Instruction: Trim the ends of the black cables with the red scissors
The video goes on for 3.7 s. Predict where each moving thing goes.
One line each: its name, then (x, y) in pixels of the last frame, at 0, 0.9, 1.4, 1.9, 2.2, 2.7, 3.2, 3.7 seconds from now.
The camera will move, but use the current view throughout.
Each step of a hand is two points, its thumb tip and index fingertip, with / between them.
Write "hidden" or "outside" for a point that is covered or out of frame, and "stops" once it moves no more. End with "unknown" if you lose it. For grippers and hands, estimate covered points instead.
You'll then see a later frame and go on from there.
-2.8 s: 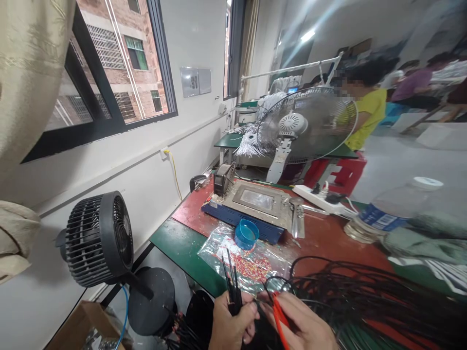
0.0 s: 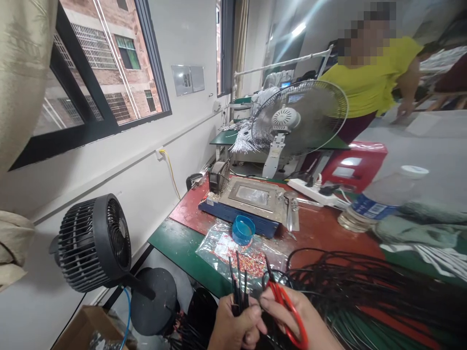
red-handled scissors: (281, 299) hidden hidden (273, 291) (261, 284) (260, 289) (258, 292) (257, 293)
bunch of black cables: (239, 297) (226, 286) (227, 280) (226, 282) (228, 290) stops
left hand: (258, 304)/(258, 308) (244, 283)/(244, 289) (245, 275)/(243, 284) (243, 288)/(243, 285) (245, 297)/(246, 301) (243, 297)/(249, 310) (241, 295)/(249, 319) (240, 295)/(247, 321)

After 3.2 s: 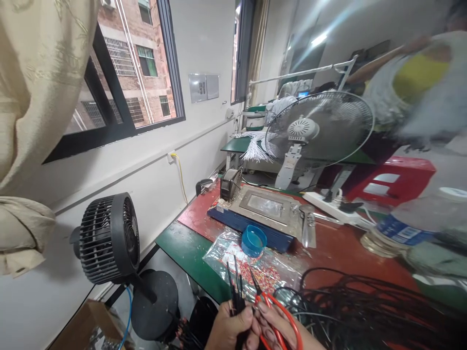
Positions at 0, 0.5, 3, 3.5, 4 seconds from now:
red-handled scissors: (269, 307) (268, 308) hidden hidden (286, 280)
bunch of black cables: (238, 299) (238, 302) (233, 298) (222, 294) (211, 291)
left hand: (251, 307)/(258, 334) (250, 308)/(256, 336) (247, 306)/(249, 306) unknown
right hand: (256, 300)/(253, 322) (255, 297)/(259, 334) unknown

